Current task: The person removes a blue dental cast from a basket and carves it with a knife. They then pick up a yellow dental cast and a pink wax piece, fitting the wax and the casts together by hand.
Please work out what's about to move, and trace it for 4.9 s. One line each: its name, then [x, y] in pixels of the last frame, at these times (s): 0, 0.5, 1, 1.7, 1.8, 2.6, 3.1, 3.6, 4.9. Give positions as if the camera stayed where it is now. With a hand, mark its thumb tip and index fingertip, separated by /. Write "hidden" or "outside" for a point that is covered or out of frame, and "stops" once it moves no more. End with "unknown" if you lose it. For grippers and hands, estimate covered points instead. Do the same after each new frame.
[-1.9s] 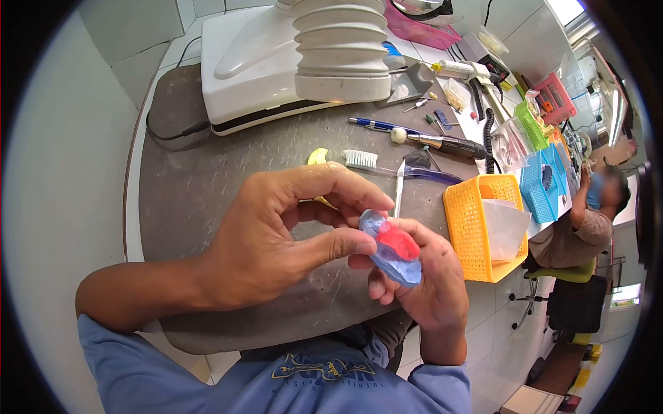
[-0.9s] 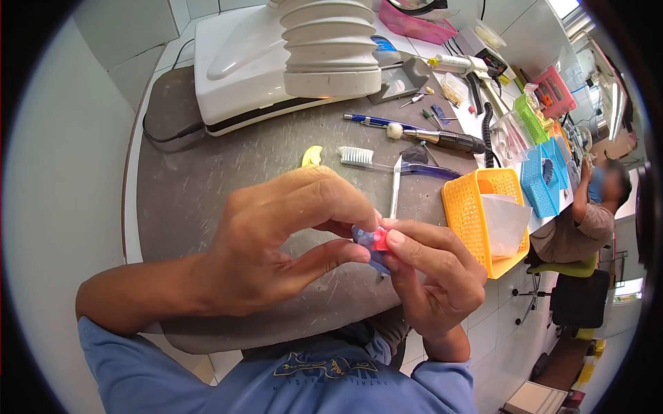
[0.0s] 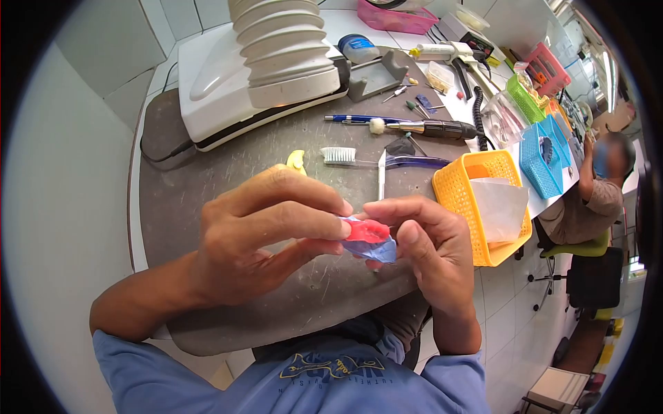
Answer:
blue dental cast: [370, 245] [365, 248] [360, 245] [386, 190] [387, 188] [390, 184] [378, 197] [377, 200] [378, 205]
yellow dental cast: [296, 162] [296, 162] [296, 162] [304, 174] [307, 164] [324, 172] [338, 191] [342, 197] [345, 201]
pink wax piece: [366, 231] [362, 237] [368, 240] [395, 190] [394, 187] [380, 186] [366, 202] [368, 205] [367, 216]
left hand: [336, 250]/[342, 227] [336, 252]/[346, 236] [336, 258]/[337, 193] [306, 203]/[301, 135] [317, 199]/[307, 130] [319, 185]/[316, 136] [336, 224]/[329, 163] [339, 232]/[331, 166] [335, 241]/[341, 163]
right hand: [395, 225]/[372, 205] [378, 237]/[365, 222] [387, 222]/[355, 213] [412, 190]/[379, 161] [414, 188]/[377, 162] [396, 204]/[388, 159] [381, 219]/[379, 168] [378, 221]/[377, 175] [385, 223]/[382, 177]

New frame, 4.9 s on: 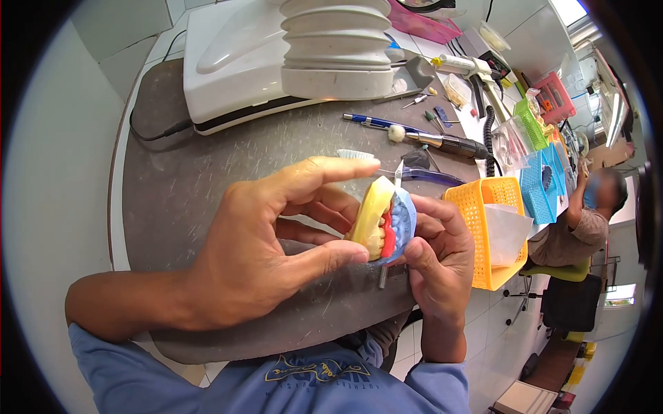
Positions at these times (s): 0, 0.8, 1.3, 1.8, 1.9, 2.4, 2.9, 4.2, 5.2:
blue dental cast: [401, 224] [382, 220] [364, 220] [359, 220] [359, 221] [360, 221] [359, 226] [362, 229] [372, 222]
yellow dental cast: [372, 218] [361, 225] [354, 243] [352, 242] [351, 242] [352, 244] [350, 251] [355, 256] [388, 252]
pink wax piece: [387, 234] [374, 231] [363, 235] [362, 234] [362, 234] [361, 235] [366, 241] [372, 244] [379, 236]
left hand: [355, 261]/[372, 175] [367, 264]/[361, 173] [354, 265]/[367, 182] [340, 255]/[355, 197] [339, 257]/[352, 200] [341, 252]/[350, 205] [343, 263]/[364, 202] [351, 275]/[369, 209] [366, 271]/[373, 197]
right hand: [408, 245]/[406, 193] [389, 243]/[394, 192] [362, 260]/[385, 200] [364, 257]/[385, 198] [363, 258]/[382, 200] [364, 257]/[383, 204] [365, 265]/[384, 210] [368, 268]/[387, 210] [383, 272]/[384, 210]

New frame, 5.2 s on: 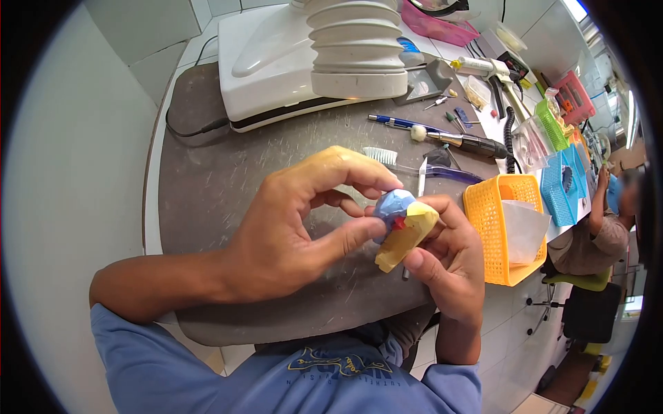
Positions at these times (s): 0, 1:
blue dental cast: [393, 209] [375, 212]
yellow dental cast: [406, 236] [404, 212]
pink wax piece: [399, 223] [391, 207]
left hand: [386, 253]/[393, 186] [381, 219]/[365, 194]
right hand: [402, 256]/[404, 201] [424, 220]/[407, 191]

